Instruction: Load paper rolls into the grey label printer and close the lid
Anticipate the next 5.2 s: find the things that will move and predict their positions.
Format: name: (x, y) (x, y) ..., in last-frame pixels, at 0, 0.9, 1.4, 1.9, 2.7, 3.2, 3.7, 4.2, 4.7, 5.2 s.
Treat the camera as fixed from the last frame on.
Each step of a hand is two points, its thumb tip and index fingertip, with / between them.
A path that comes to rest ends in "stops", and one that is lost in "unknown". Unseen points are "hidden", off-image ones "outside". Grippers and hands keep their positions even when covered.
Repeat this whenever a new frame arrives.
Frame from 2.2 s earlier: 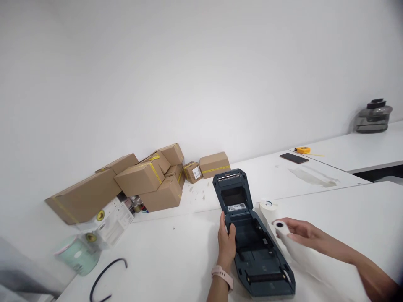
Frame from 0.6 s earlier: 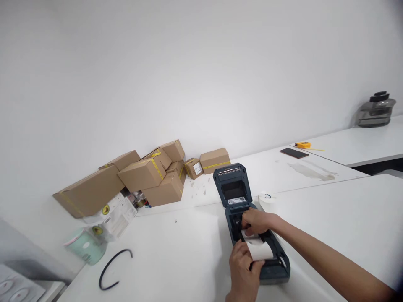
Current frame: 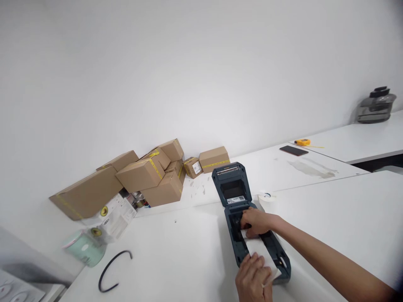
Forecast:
left hand: (263, 274)/(274, 272) (269, 287)/(277, 280) unknown
right hand: (249, 235)/(244, 234) (240, 167)/(233, 169) (270, 239)/(259, 232) (278, 262)/(265, 251) (284, 263)/(266, 246) (281, 257)/(266, 247) (260, 253)/(252, 241) (275, 241)/(265, 218) (238, 169)/(238, 158) (244, 184)/(238, 181)

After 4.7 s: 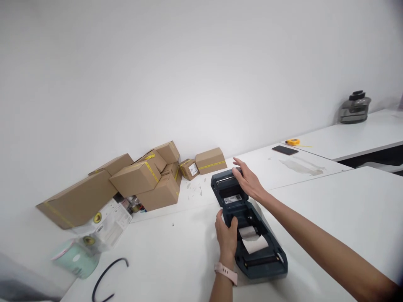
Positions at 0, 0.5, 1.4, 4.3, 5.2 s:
small paper roll with black core: (247, 232) (247, 232) (242, 222) (288, 221) hidden
large white label roll: (263, 198) (263, 198) (263, 198) (263, 198) (252, 201)
right hand: (234, 169)/(234, 158) (240, 183)/(235, 180) (232, 201)/(226, 202) (290, 225)/(281, 214) (262, 213)/(246, 201)

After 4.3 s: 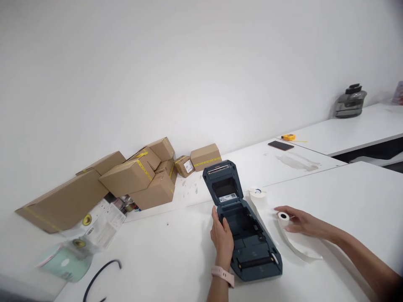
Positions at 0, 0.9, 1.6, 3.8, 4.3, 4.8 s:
grey label printer: (243, 228) (242, 229) (239, 230) (245, 237) stops
large white label roll: (258, 198) (248, 201) (236, 221) hidden hidden hidden
left hand: (222, 219)/(215, 207) (222, 219)/(218, 210) (222, 220)/(224, 215) unknown
right hand: (286, 224)/(277, 212) (258, 215)/(241, 201) (245, 235)/(231, 219) (262, 238)/(251, 225) (266, 245)/(265, 225) (267, 245)/(272, 224)

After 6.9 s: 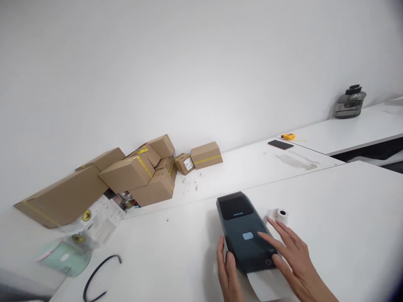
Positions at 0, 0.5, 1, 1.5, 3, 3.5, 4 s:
grey label printer: (244, 232) (244, 230) (245, 231) (243, 228) (239, 223) (236, 219) (243, 222)
left hand: (225, 249)/(221, 237) (229, 248)/(224, 237) (230, 254)/(223, 239) (216, 238)/(216, 223) (222, 212)/(213, 204) stops
right hand: (271, 253)/(259, 232) (254, 250)/(245, 236) (276, 247)/(266, 224) (267, 232)/(259, 210) (245, 231)/(227, 210) (254, 229)/(233, 213) unknown

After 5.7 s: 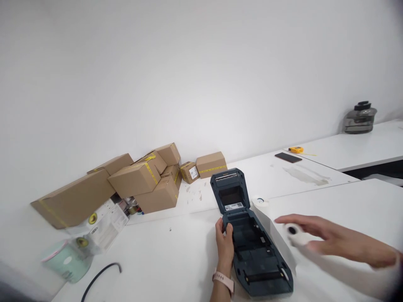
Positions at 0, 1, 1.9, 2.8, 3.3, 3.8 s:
grey label printer: (252, 238) (251, 243) (252, 240) (252, 247) stops
small paper roll with black core: (295, 234) (250, 237) (249, 244) hidden hidden hidden
left hand: (229, 223)/(223, 218) (237, 252)/(236, 232) outside/(283, 301) unknown
right hand: (303, 243)/(282, 224) (245, 241)/(246, 238) (231, 198)/(227, 196) (272, 261)/(258, 251) (283, 276)/(264, 259) (284, 276)/(264, 258)

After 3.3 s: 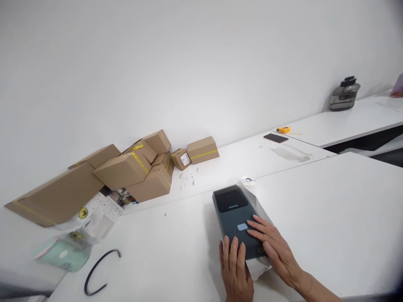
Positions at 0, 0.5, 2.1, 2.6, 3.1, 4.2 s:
right hand: (265, 243)/(249, 231) (266, 243)/(249, 231) (247, 235)/(241, 228) (263, 232)/(255, 213) (235, 174)/(231, 161) (235, 213)/(234, 217)

